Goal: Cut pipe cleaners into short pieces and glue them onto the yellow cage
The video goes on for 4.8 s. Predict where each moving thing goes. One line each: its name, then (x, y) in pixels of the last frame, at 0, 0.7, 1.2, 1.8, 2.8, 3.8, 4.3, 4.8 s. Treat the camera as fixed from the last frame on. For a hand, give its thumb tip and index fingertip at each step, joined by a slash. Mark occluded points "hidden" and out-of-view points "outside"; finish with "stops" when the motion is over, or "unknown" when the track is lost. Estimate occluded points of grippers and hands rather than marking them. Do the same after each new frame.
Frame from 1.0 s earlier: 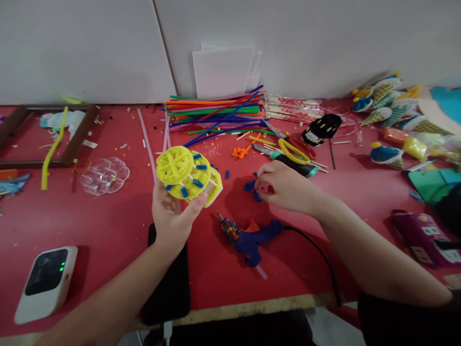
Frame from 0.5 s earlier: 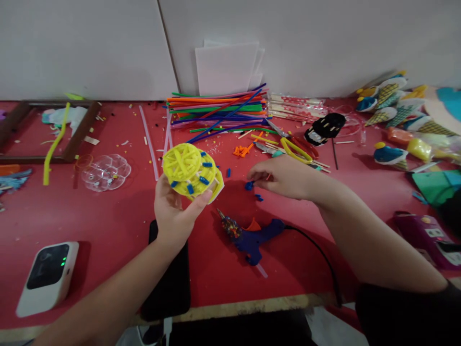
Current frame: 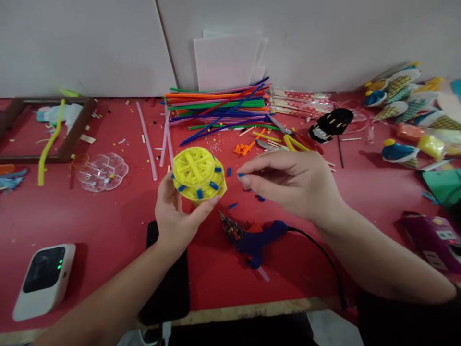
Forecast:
yellow pipe cleaner cage: (199, 175) (204, 178) (189, 172) (186, 171) (201, 177) (211, 182) stops
short blue pipe cleaner piece: (241, 175) (244, 177) hidden hidden (231, 183) (229, 197) stops
left hand: (214, 202)/(185, 173) (218, 204)/(185, 174) (210, 188)/(184, 171) (207, 187)/(182, 172) (218, 204)/(182, 173) (224, 210)/(191, 173) unknown
right hand: (242, 181)/(237, 181) (245, 179)/(244, 180) (239, 205)/(236, 209) (234, 174)/(227, 177) (229, 191)/(237, 190) (232, 199)/(236, 201) (234, 200)/(237, 201) (235, 196)/(243, 200)

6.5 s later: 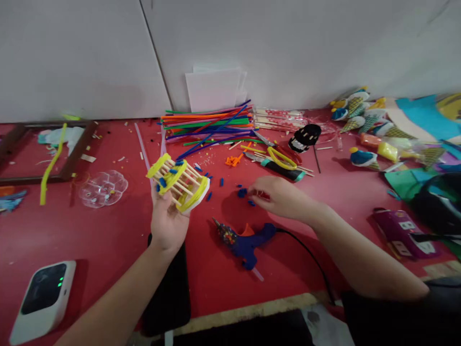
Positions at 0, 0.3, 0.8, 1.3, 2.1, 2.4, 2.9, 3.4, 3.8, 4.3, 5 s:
yellow pipe cleaner cage: (179, 183) (178, 184) (169, 185) (167, 185) (154, 183) (154, 183) (158, 184) (165, 183) (176, 182) (196, 188) (204, 192)
blue hot glue gun: (245, 243) (245, 243) (243, 241) (293, 172) (261, 197) (238, 235) (238, 235) (238, 235) (238, 235) (249, 228) (270, 215)
short blue pipe cleaner piece: hidden hidden hidden hidden hidden hidden hidden hidden (184, 168) (209, 192) (220, 198)
left hand: (171, 188)/(170, 176) (179, 192)/(172, 180) (188, 193)/(165, 179) (185, 190)/(166, 184) (160, 187)/(158, 183) (157, 187)/(159, 183) (161, 188)/(161, 180) (175, 189)/(169, 181) (194, 195)/(173, 182) (212, 206)/(188, 186) (218, 212)/(194, 185)
right hand: (254, 197)/(249, 201) (267, 236)/(243, 228) (265, 235)/(244, 232) (274, 193)/(271, 187) (253, 224)/(241, 208) (252, 231)/(235, 221) (271, 177)/(260, 173) (247, 185)/(236, 188) (261, 229)/(243, 223) unknown

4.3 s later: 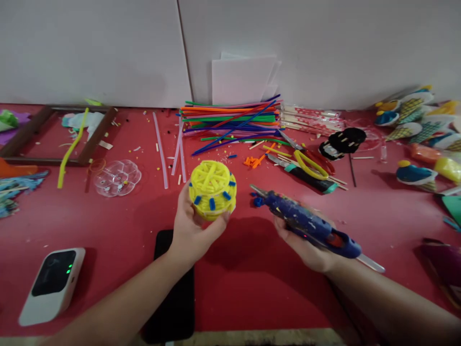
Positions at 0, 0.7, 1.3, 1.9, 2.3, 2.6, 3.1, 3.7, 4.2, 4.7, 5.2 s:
yellow pipe cleaner cage: (212, 189) (221, 194) (222, 195) (222, 195) (221, 195) (220, 194) (218, 193) (216, 191) (213, 190) (205, 186) (197, 181)
blue hot glue gun: (268, 242) (301, 234) (301, 234) (301, 234) (302, 234) (302, 235) (300, 234) (298, 233) (296, 233) (253, 247) (257, 251)
short blue pipe cleaner piece: (226, 195) (238, 204) (240, 206) (241, 207) (240, 206) (239, 206) (237, 205) (235, 203) (232, 200) (221, 191) (210, 182)
left hand: (228, 212)/(204, 186) (234, 219)/(210, 186) (233, 221)/(208, 183) (233, 220)/(207, 182) (232, 220)/(206, 182) (232, 218)/(205, 182) (230, 218)/(203, 183) (228, 216)/(200, 182) (227, 214)/(200, 183) unknown

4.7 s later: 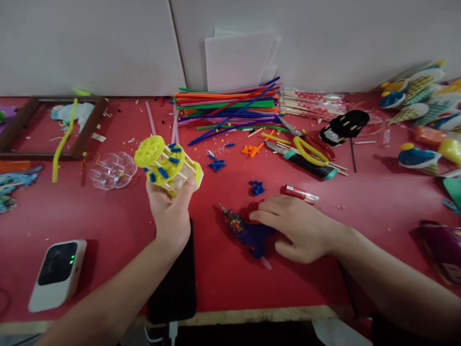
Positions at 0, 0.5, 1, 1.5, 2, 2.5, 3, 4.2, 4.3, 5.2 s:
yellow pipe cleaner cage: (201, 175) (191, 170) (191, 171) (194, 172) (199, 175) (208, 179) (211, 181) (218, 182) stops
short blue pipe cleaner piece: (217, 180) (205, 171) (204, 172) (210, 175) (218, 181) (228, 188) (232, 191) hidden hidden hidden
short blue pipe cleaner piece: hidden hidden (260, 183) (249, 174) (244, 180) (240, 178) (242, 188) (240, 192) hidden hidden
right hand: (278, 233)/(255, 224) (258, 191)/(248, 193) (270, 182)/(257, 189) (250, 175)/(248, 181) (244, 182)/(242, 185) (243, 181)/(239, 183) (239, 191)/(241, 191) (239, 198)/(247, 195) (241, 197)/(249, 195) (241, 198)/(245, 201)

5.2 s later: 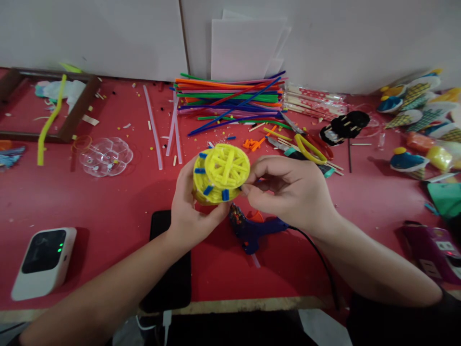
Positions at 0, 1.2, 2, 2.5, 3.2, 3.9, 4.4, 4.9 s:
yellow pipe cleaner cage: (221, 174) (217, 174) (221, 176) (200, 161) (192, 164) (223, 181) (227, 178) (233, 181)
blue hot glue gun: (252, 231) (252, 231) (252, 231) (252, 231) (266, 216) (312, 224) stops
left hand: (232, 204)/(201, 159) (232, 206)/(200, 163) (232, 205)/(202, 160) (218, 189)/(198, 159) (221, 182)/(193, 160) (232, 205)/(207, 166) (232, 208)/(210, 167) (233, 208)/(219, 169)
right hand: (243, 190)/(248, 194) (246, 188)/(251, 191) (249, 190)/(247, 198) (253, 216)/(252, 209) (281, 221)/(268, 207) (290, 224)/(282, 217) (289, 221)/(284, 218) (289, 225)/(283, 219)

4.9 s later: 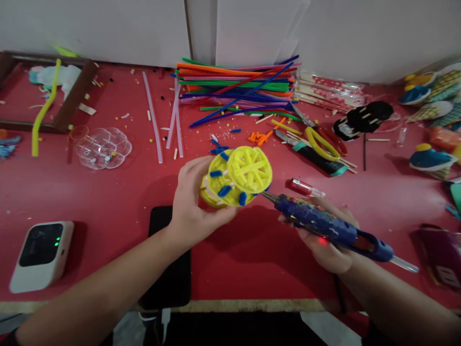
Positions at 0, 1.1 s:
right hand: (295, 225)/(290, 219) (300, 226)/(300, 228)

